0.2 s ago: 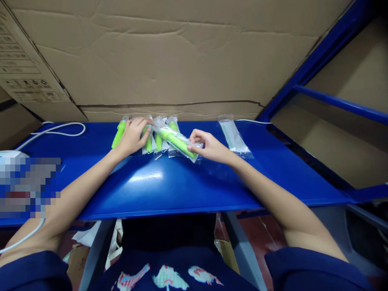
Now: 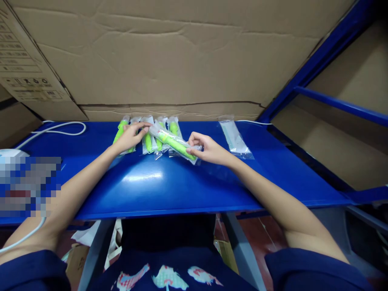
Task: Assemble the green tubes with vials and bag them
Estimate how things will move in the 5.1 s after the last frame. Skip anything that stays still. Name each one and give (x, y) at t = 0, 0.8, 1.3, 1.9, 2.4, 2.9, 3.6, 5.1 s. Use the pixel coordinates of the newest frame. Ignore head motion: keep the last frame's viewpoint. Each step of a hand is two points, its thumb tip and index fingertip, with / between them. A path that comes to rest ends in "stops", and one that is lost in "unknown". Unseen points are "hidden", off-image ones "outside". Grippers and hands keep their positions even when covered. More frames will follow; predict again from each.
green tube: (173, 142) (138, 120) (123, 128) (108, 134) (112, 133) stops
green tube: (174, 128) (174, 128) (174, 128) (174, 128) (174, 128) (174, 128) (186, 135) (176, 139)
clear bag with paper insert: (176, 143) (177, 136) (210, 120) (232, 131) (239, 132) (246, 133) (255, 136) (255, 136)
clear bag with paper insert: (175, 129) (175, 129) (175, 129) (175, 129) (175, 129) (175, 129) (189, 137) (182, 141)
left hand: (148, 127)/(152, 127) (112, 100)/(119, 110) unknown
right hand: (186, 152)/(192, 148) (191, 148)/(199, 141) (220, 132)/(220, 117) (236, 136)/(237, 131) unknown

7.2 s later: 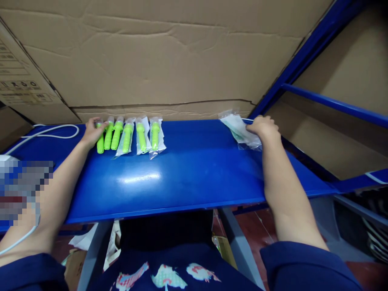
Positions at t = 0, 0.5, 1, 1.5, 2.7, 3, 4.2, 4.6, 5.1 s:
green tube: (100, 137) (112, 144) (110, 137) stops
green tube: (127, 137) (127, 137) (139, 139) (148, 143) (170, 139) (168, 140) (117, 135) (134, 141) (131, 146)
green tube: (155, 135) (155, 135) (155, 135) (170, 132) (175, 126) stops
clear bag with paper insert: (125, 139) (125, 139) (138, 141) (148, 145) (169, 139) (168, 140) (232, 99) (240, 125) (238, 128)
clear bag with paper insert: (157, 137) (157, 137) (157, 137) (171, 135) (176, 127) stops
left hand: (109, 121)/(101, 123) (125, 128)/(119, 120) (144, 133)/(148, 134) (139, 137)/(141, 128) (143, 137)/(145, 135) (148, 141)/(147, 142) (102, 102)/(115, 117) (140, 127)/(136, 119) (141, 135)/(145, 126)
right hand: (247, 127)/(258, 121) (213, 125)/(215, 120) (204, 128)/(204, 126) (181, 142)/(176, 135) (185, 144)/(183, 138) (186, 143)/(183, 139) (236, 123)/(246, 113) (239, 129)/(253, 120) (228, 131)/(242, 124)

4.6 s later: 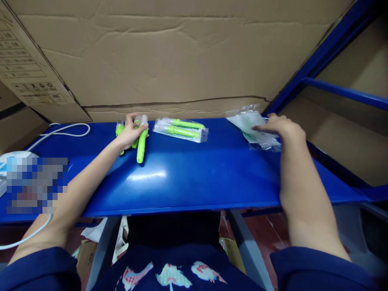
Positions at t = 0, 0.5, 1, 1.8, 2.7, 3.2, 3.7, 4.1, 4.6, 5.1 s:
green tube: (142, 140) (139, 144) (139, 147) stops
green tube: (179, 131) (179, 131) (179, 131) (180, 137) (184, 138) (181, 131) (176, 135) (177, 136) (182, 137) (177, 136)
clear bag with paper insert: (253, 124) (251, 127) (253, 132) (253, 132) (253, 132) (253, 132) (253, 132) hidden hidden hidden
clear bag with paper insert: (179, 132) (179, 132) (179, 132) (181, 138) (186, 139) (204, 128) (250, 109) (240, 123) (239, 124) (256, 122)
clear cap with vial: (161, 127) (161, 127) (161, 127) (164, 130) (166, 135) (163, 131) (159, 134) (160, 138) (165, 138) (160, 131)
left hand: (148, 125)/(143, 117) (149, 133)/(152, 124) (156, 132)/(154, 130) (157, 128)/(158, 131) (158, 137)/(159, 134) (158, 133)/(158, 131) (157, 137)/(155, 134) (159, 143)/(155, 138) (161, 140)/(160, 136) (156, 132)/(158, 121)
right hand: (251, 128)/(267, 117) (239, 130)/(254, 122) (202, 134)/(206, 139) (200, 153)/(205, 152) (209, 147)/(217, 146) (233, 122)/(236, 125) (277, 124)/(274, 126) (257, 121)/(265, 119) (258, 128)/(259, 123) (267, 119)/(273, 121)

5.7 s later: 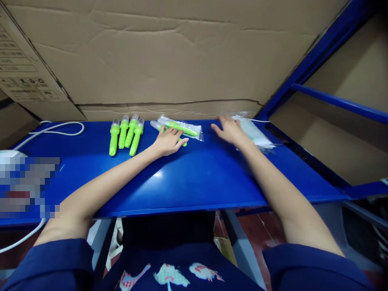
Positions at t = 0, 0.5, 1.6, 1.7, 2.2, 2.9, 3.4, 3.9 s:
green tube: (170, 134) (145, 127) (145, 130) stops
green tube: (180, 128) (182, 131) (183, 141) (182, 140) (185, 139) (187, 142) (190, 148) (187, 140)
clear bag with paper insert: (181, 129) (182, 132) (181, 141) (181, 141) (185, 140) (186, 144) (189, 150) (187, 142)
clear plastic cap: (164, 121) (166, 124) (166, 141) (166, 141) (168, 141) (170, 145) (177, 157) (171, 144)
clear cap with vial: (155, 124) (143, 118) stops
left hand: (186, 139)/(183, 133) (161, 131)/(159, 129) (165, 133)/(164, 133) (165, 132)/(163, 133) (164, 132)/(165, 133) (165, 140)/(166, 142) (170, 155)/(174, 155) (164, 138)/(164, 141)
right hand: (213, 124)/(214, 120) (194, 139)/(190, 132) (201, 143)/(193, 139) (201, 143)/(193, 138) (204, 141)/(196, 138) stops

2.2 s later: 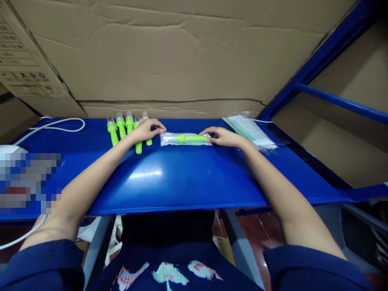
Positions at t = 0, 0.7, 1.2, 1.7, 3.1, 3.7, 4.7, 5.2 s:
green tube: (187, 138) (188, 141) (191, 147) (189, 139) (181, 134) stops
clear bag with paper insert: (186, 139) (187, 142) (190, 149) (188, 141) (196, 134) (256, 126) (256, 132) (256, 132)
clear plastic cap: (170, 139) (171, 144) (178, 155) (173, 143) (163, 132) (160, 132) (165, 135) (161, 137)
left hand: (166, 131)/(166, 131) (167, 139)/(168, 140) (171, 153)/(175, 153) (165, 136)/(165, 140) (162, 136)/(161, 132) (159, 134)/(157, 131) (168, 135)/(167, 133) (169, 126)/(167, 144)
right hand: (206, 141)/(198, 137) (207, 141)/(199, 138) (207, 141)/(198, 138) (205, 140)/(199, 136) (216, 133)/(211, 131) (267, 122)/(278, 124) (190, 139)/(187, 135) (194, 133)/(189, 130)

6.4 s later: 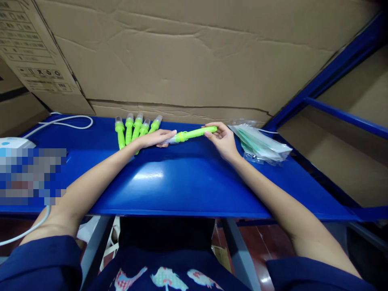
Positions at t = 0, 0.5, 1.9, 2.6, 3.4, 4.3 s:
green tube: (155, 125) (155, 125) (155, 125) (153, 136) (184, 153) (191, 140)
green tube: (195, 133) (203, 128) (209, 129) (223, 129) (230, 133) (230, 133)
clear plastic cap: (170, 140) (172, 137) (170, 107) (158, 118) stops
small vial with red mark: hidden (177, 138) (177, 123) stops
clear cap with vial: (159, 119) (159, 119) hidden hidden (173, 140) (167, 140)
left hand: (178, 132)/(176, 144) (179, 137)/(180, 138) (171, 110)/(168, 103) (157, 122)/(149, 116) (178, 132)/(171, 133) (174, 130)/(167, 142)
right hand: (204, 133)/(206, 127) (214, 125)/(216, 121) (214, 127)/(219, 124) (211, 139)/(213, 132) (180, 162)/(178, 161) (196, 140)/(196, 134)

